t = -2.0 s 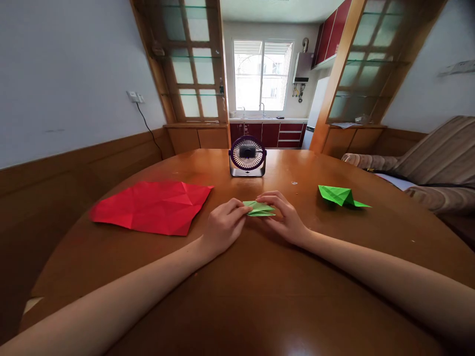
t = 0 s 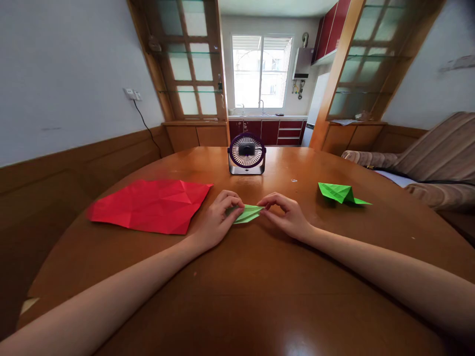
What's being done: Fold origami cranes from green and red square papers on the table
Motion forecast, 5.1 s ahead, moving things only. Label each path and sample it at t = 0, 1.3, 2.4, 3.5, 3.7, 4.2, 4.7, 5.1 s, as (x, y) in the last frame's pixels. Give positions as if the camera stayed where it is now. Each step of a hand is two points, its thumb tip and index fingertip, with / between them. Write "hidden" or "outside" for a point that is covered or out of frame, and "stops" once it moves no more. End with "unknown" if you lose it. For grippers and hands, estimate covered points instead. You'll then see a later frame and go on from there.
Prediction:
light green origami crane: (249, 213) (250, 217) (250, 220) (249, 229) (245, 227) (247, 226) stops
left hand: (241, 208)/(244, 210) (245, 216)/(251, 217) (252, 220)/(257, 219) (253, 226)/(254, 229) (250, 222)/(250, 225) (252, 224)/(252, 226) (250, 223)/(251, 226) (246, 224)/(245, 226)
right hand: (261, 212)/(260, 207) (257, 218)/(252, 214) (256, 219)/(260, 220) (262, 219)/(268, 224) (269, 207)/(275, 215) (259, 221)/(260, 224) (260, 223)/(262, 225) (260, 220)/(264, 224)

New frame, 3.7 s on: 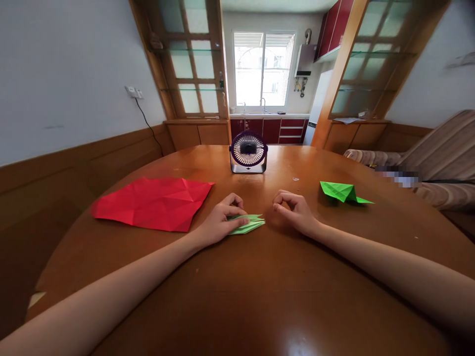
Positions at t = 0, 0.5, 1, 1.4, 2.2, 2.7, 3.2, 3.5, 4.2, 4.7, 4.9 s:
light green origami crane: (248, 224) (249, 223) (250, 224) (251, 221) (252, 219) (250, 216) (249, 213) (251, 211) stops
left hand: (252, 220)/(252, 223) (255, 222)/(255, 223) (253, 221)/(254, 224) (248, 221)/(248, 223) (254, 220)/(255, 222) (249, 215)/(247, 218) (250, 212)/(249, 214) (253, 214)/(252, 211) (250, 210)/(255, 212) (250, 215)/(255, 208) (249, 212)/(254, 204)
right hand: (272, 205)/(278, 213) (261, 219)/(263, 221) (262, 221)/(265, 223) (263, 218)/(267, 222) (262, 222)/(265, 221) (267, 210)/(266, 213) (263, 211)/(261, 206) (266, 206)/(266, 208) (264, 211)/(262, 211) (264, 214)/(263, 208) (265, 214)/(262, 203)

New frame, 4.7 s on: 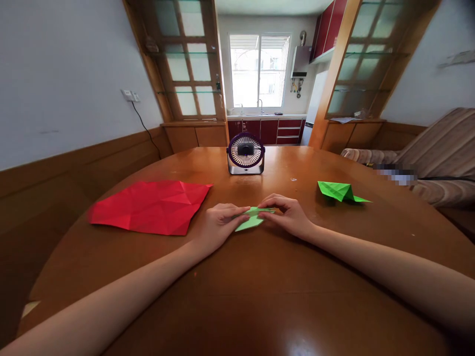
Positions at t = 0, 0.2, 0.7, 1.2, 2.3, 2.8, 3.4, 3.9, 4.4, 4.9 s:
left hand: (247, 218)/(251, 210) (245, 214)/(250, 206) (244, 214)/(250, 205) (244, 215)/(251, 205) (240, 206)/(244, 201) (246, 214)/(244, 196) (240, 204)/(241, 201) (248, 210)/(248, 209) (253, 217)/(252, 205) (255, 221)/(256, 216)
right hand: (261, 216)/(259, 210) (262, 216)/(258, 205) (264, 213)/(259, 209) (263, 212)/(261, 210) (263, 213)/(259, 211) (261, 215)/(258, 216) (263, 211)/(261, 211) (270, 200)/(262, 200) (262, 206)/(260, 206) (262, 207)/(262, 212)

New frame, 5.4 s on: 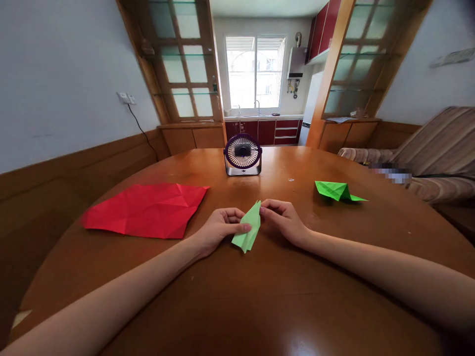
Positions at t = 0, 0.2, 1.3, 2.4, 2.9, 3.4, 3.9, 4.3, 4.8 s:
light green origami crane: (249, 227) (248, 229) (246, 229) (241, 215) (241, 215) (242, 211) stops
left hand: (253, 228)/(247, 223) (255, 230)/(246, 224) (259, 228)/(254, 231) (248, 219)/(244, 225) (247, 218)/(242, 225) (240, 207)/(241, 206) (237, 206)/(234, 196) (238, 207)/(235, 197) (237, 205)/(231, 194)
right hand: (260, 210)/(258, 216) (259, 210)/(257, 216) (258, 213)/(255, 208) (262, 216)/(253, 212) (259, 215)/(255, 214) (259, 212)/(260, 206) (258, 212)/(264, 219) (253, 215)/(261, 225) (252, 214)/(265, 224)

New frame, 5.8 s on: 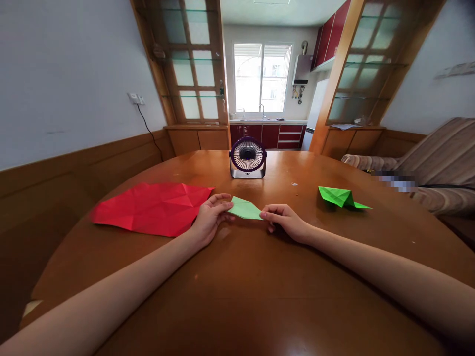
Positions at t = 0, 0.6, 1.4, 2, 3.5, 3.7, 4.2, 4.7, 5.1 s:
light green origami crane: (245, 209) (255, 217) (249, 217) (241, 207) (253, 213) (255, 214) (250, 215) stops
left hand: (234, 204)/(230, 198) (257, 219)/(259, 210) (251, 214)/(247, 208) (231, 198)/(227, 200) (241, 213)/(254, 207) (248, 220)/(255, 210) (242, 206)/(243, 204) (242, 204)/(226, 192) (239, 204)/(226, 193)
right hand: (261, 214)/(264, 223) (261, 210)/(270, 223) (262, 217)/(275, 226) (262, 212)/(268, 219) (263, 215)/(259, 202) (263, 214)/(259, 202) (258, 224)/(256, 205) (261, 222)/(260, 210) (263, 222)/(261, 208)

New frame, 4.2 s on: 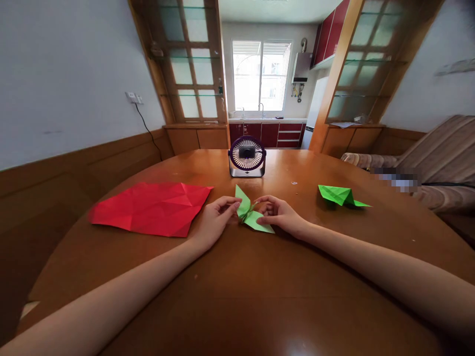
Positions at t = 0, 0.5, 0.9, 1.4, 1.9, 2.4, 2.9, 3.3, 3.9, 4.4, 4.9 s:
left hand: (241, 205)/(242, 203) (241, 203)/(225, 191) (238, 203)/(225, 193) (248, 211)/(239, 194) (247, 207)/(245, 199) (244, 213)/(248, 206) (249, 217)/(253, 200) (251, 212)/(251, 208) (249, 204)/(252, 207) (250, 204)/(248, 209) (252, 206)/(252, 212)
right hand: (257, 223)/(256, 204) (261, 221)/(259, 209) (263, 221)/(260, 207) (255, 217)/(257, 210) (254, 218)/(258, 218) (258, 217)/(260, 216) (256, 222)/(259, 221) (255, 221)/(257, 218) (254, 215)/(257, 210) (260, 209)/(265, 210) (263, 214)/(264, 214)

